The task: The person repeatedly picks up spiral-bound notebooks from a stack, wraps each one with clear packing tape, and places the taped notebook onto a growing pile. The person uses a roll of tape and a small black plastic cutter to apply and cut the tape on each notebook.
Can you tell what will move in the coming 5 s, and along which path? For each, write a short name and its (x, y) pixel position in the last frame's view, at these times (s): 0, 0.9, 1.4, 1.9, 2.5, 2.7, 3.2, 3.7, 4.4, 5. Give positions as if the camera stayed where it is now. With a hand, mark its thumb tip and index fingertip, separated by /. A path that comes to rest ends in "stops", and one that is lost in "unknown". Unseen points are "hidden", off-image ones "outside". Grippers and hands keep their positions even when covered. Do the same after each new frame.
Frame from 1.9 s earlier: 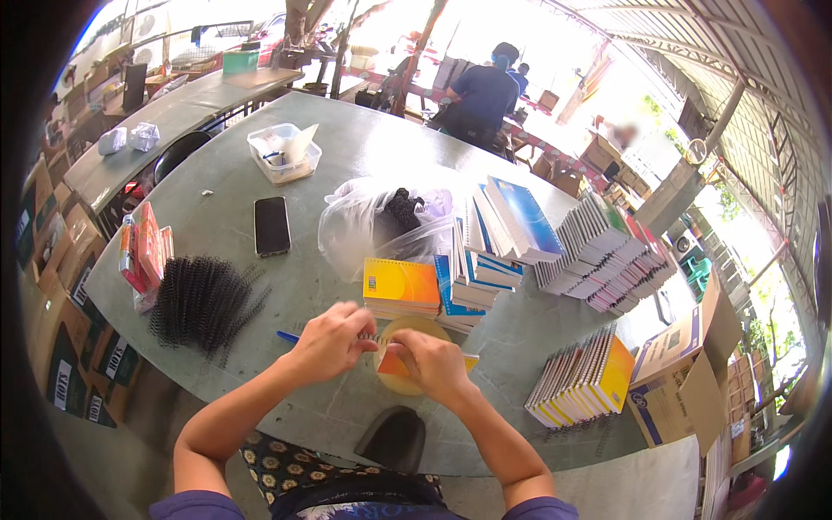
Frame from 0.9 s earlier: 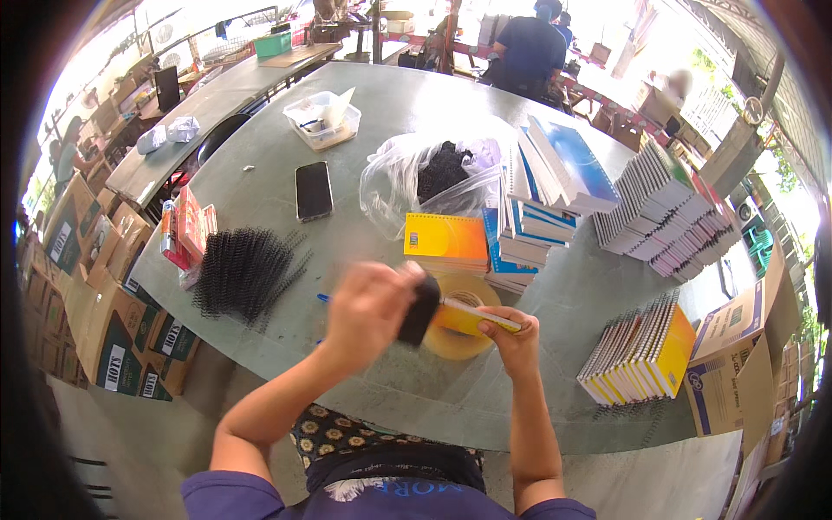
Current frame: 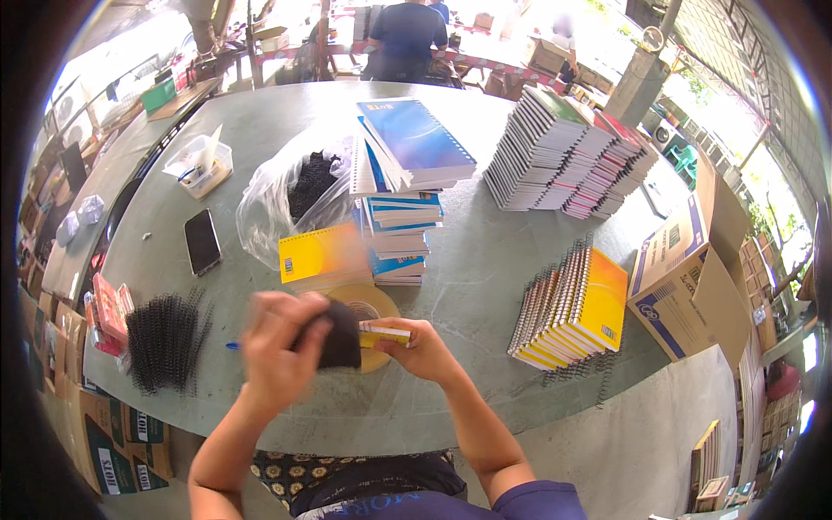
black rounded pad tool: (333, 335) (365, 412) stops
yellow-orange notebook: (374, 335) (358, 334) (353, 331) (341, 335) (659, 255) (610, 294) stops
yellow-orange notebook: (318, 252) (318, 252) (318, 252) (318, 252) (318, 252) (318, 252) (324, 249) (370, 310) (347, 312) (355, 317)
black spiral coil: hidden (354, 319) (400, 328) (324, 313) (562, 311) (628, 305) hidden hidden hidden hidden
left hand: (325, 330)/(327, 309) (368, 356)/(369, 333) (398, 332)/(399, 318) (397, 349)/(403, 338) (610, 297)/(638, 285) (577, 329)/(596, 315) (332, 276)/(331, 256) (323, 342)/(327, 338) (216, 319)/(213, 292) (322, 328)/(315, 318)
right hand: (372, 344)/(364, 321) (376, 336)/(371, 313) (395, 340)/(392, 332) (399, 342)/(391, 331) (530, 335)/(494, 323) (538, 345)/(510, 328) (536, 353)/(506, 353) (386, 296)/(383, 284) (339, 311)/(339, 289) (349, 307)/(342, 298)

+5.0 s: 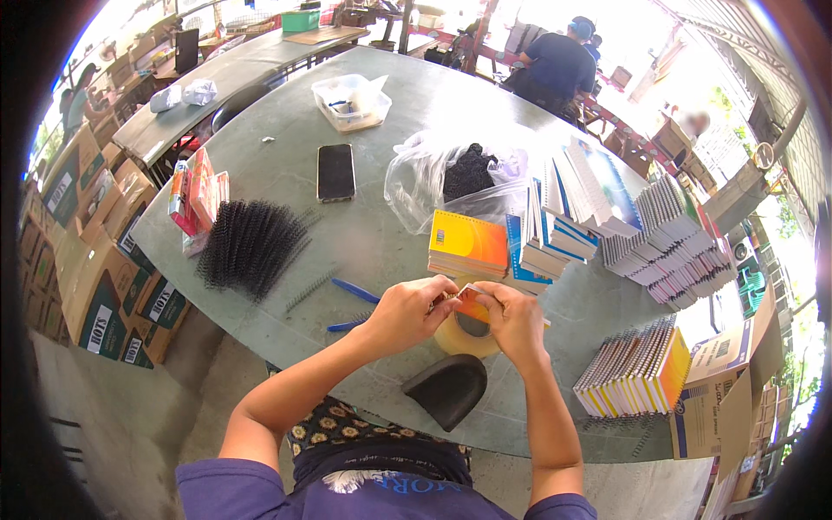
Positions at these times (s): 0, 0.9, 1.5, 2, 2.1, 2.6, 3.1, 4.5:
black rounded pad tool: (447, 390) (447, 390) (454, 393) (470, 308) (473, 315) (489, 306) (500, 301) (453, 394)
yellow-orange notebook: (484, 307) (496, 310) (482, 306) (496, 316) (497, 316) (499, 320) (515, 325) (664, 359)
black spiral coil: (446, 298) (448, 288) (423, 266) hidden hidden hidden hidden (660, 349)
left hand: (457, 305)/(451, 293) (442, 302)/(438, 287) (449, 394)/(450, 363) (460, 303)/(476, 278) (459, 299)/(474, 274) (481, 302)/(501, 278) (501, 309)/(515, 283) (527, 324)/(542, 304)
right hand: (483, 296)/(478, 286) (467, 302)/(473, 296) (493, 311)/(494, 295) (503, 323)/(505, 309) (503, 319)/(505, 305) (498, 328)/(499, 311) (498, 329)/(494, 310) (669, 396)/(679, 373)

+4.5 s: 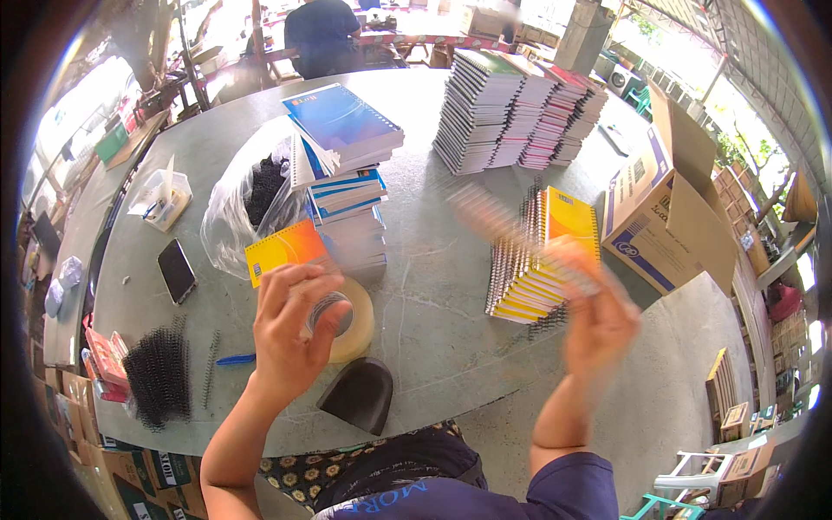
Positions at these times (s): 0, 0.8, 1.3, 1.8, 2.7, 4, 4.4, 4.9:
black rounded pad tool: (359, 395) (359, 395) (359, 395) (359, 395) (359, 395) (306, 368) (313, 334) (357, 378)
yellow-orange notebook: (533, 244) (572, 227) (573, 236) stops
yellow-orange notebook: (285, 250) (286, 252) (329, 278) (319, 301) (308, 319) (332, 316) (347, 314) (323, 314)
black spiral coil: (211, 368) (211, 368) (211, 368) (227, 354) (274, 317) (273, 318) (291, 312) (312, 306)
left hand: (342, 310)/(336, 285) (269, 285)/(272, 275) (293, 329)/(293, 315) (221, 334)/(214, 330) (276, 324)/(268, 312) (293, 342)/(295, 320) (302, 320)/(302, 301) (349, 357)/(351, 336)
right hand: (573, 280)/(566, 248) (547, 266)/(560, 241) (440, 298)/(440, 265) (319, 301)/(315, 288) (305, 307)/(297, 299) (355, 315)/(344, 301) (353, 320)/(342, 306) (353, 326)/(339, 309)

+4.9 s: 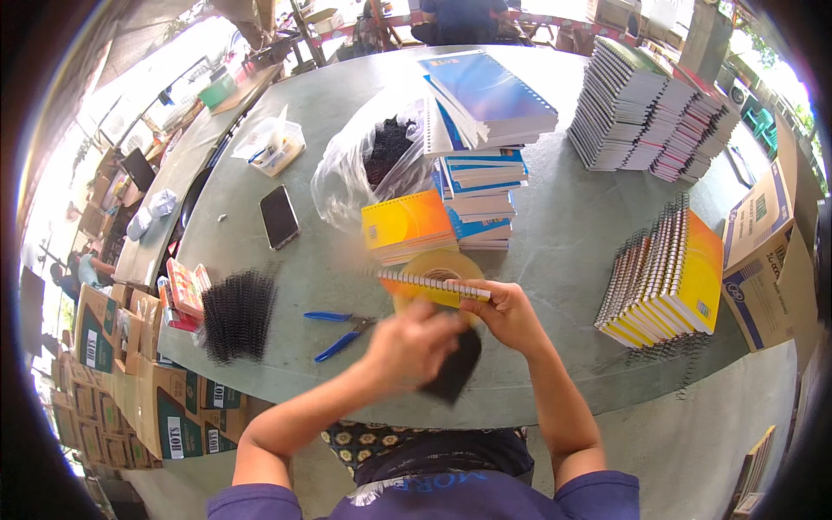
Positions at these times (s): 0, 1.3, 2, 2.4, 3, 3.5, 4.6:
black rounded pad tool: (452, 365) (449, 387) stops
yellow-orange notebook: (433, 291) (424, 295) (697, 230) (704, 261) (709, 267) stops
yellow-orange notebook: (406, 218) (406, 218) (406, 218) (406, 218) (409, 215) (443, 282) (420, 291)
black spiral coil: (422, 279) (402, 284) (607, 300) (734, 303) hidden hidden hidden
left hand: (449, 341)/(457, 321) (487, 310)/(493, 301) (670, 247)/(690, 197) (700, 328)/(715, 281) (399, 246)/(400, 229) (389, 316)/(393, 303) (376, 294)/(371, 291)
right hand: (460, 309)/(450, 288) (482, 305)/(478, 291) (777, 379)/(780, 323) (727, 311)/(722, 278) (715, 443)/(715, 386) (458, 274)/(456, 257) (426, 281)/(407, 270)

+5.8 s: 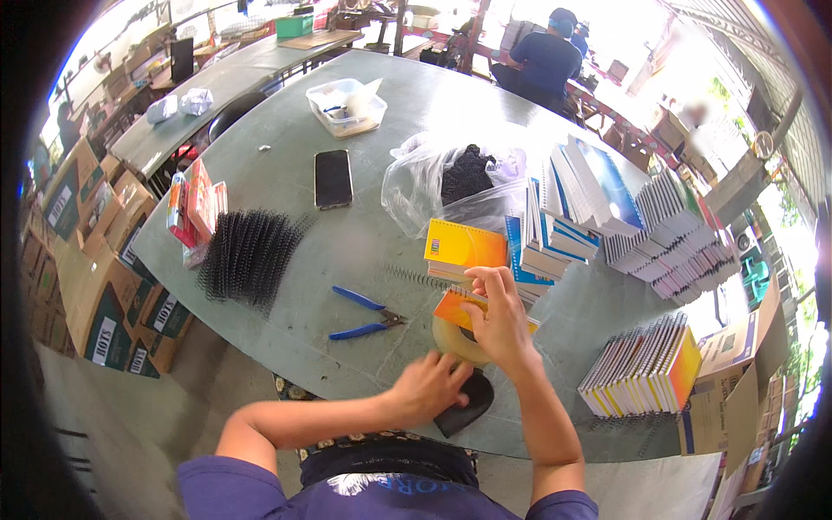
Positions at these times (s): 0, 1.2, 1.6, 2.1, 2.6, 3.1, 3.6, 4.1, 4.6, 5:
black rounded pad tool: (465, 400) (481, 306) (500, 335) (458, 400) stops
yellow-orange notebook: (476, 312) (498, 323) (511, 330) (501, 317) (466, 315) (641, 352) (689, 361) stops
yellow-orange notebook: (465, 244) (465, 244) (465, 244) (465, 244) (465, 244) (465, 244) (465, 244) (462, 247) (527, 323) (477, 312)
black spiral coil: (426, 279) hidden hidden (498, 308) (451, 296) (633, 338) hidden hidden hidden hidden
left hand: (461, 391)/(471, 365) (479, 310)/(491, 297) (498, 316)/(513, 302) (503, 338)/(518, 319) (514, 345)/(523, 332) (519, 332)/(531, 313) (498, 338)/(507, 331) (440, 268)/(441, 261) (481, 340)/(489, 333) (290, 256)/(276, 256)
right hand: (468, 297)/(472, 283) (491, 330)/(491, 315) (488, 334)/(486, 312) (503, 322)/(505, 303) (498, 341)/(495, 330) (645, 378)/(657, 356) (656, 379)/(668, 360) (661, 379)/(672, 361) (551, 333)/(550, 314) (486, 314)/(486, 304)

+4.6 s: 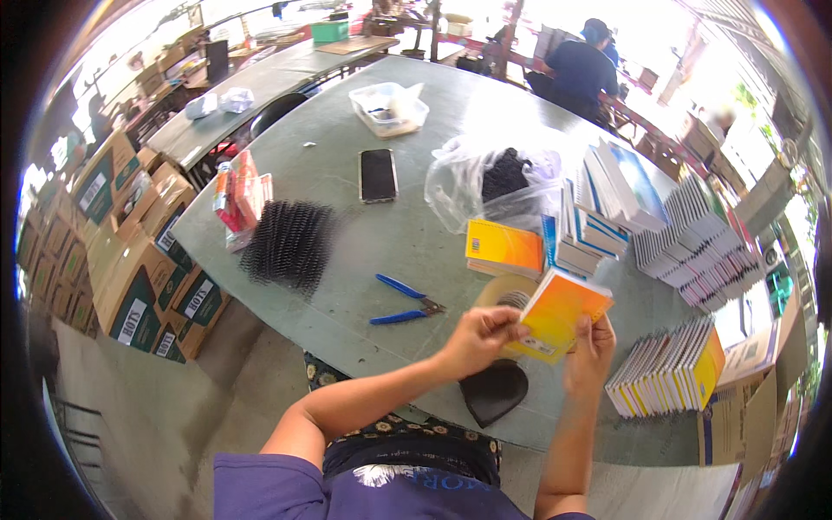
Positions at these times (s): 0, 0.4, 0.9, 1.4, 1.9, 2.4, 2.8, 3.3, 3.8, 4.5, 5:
black rounded pad tool: (494, 391) (494, 391) (494, 391) (494, 391) (494, 391) (494, 391) (494, 391) (494, 391) (494, 391) (478, 282) (505, 297)
yellow-orange notebook: (560, 315) (512, 304) (514, 300) (508, 303) (508, 305) (511, 307) (511, 309) (504, 308) (506, 307) (520, 311) (523, 319)
left hand: (516, 328)/(524, 323) (332, 246)/(319, 246) (446, 279)/(451, 259) (481, 296)/(476, 293) (485, 285)/(474, 302) (483, 289)/(479, 274) (480, 289)/(476, 277) (469, 292)/(476, 269) (486, 284)/(473, 267) (464, 301)/(479, 279) (485, 280)/(498, 267)
right hand: (583, 323)/(582, 306) (521, 305)/(522, 296) (513, 294)/(515, 282) (500, 292)/(503, 285) (504, 294)/(503, 288) (494, 289)/(500, 284) (490, 304)/(496, 292) (495, 303)/(499, 291) (492, 297)/(493, 284) (529, 312)/(531, 301) (526, 322)/(526, 309)

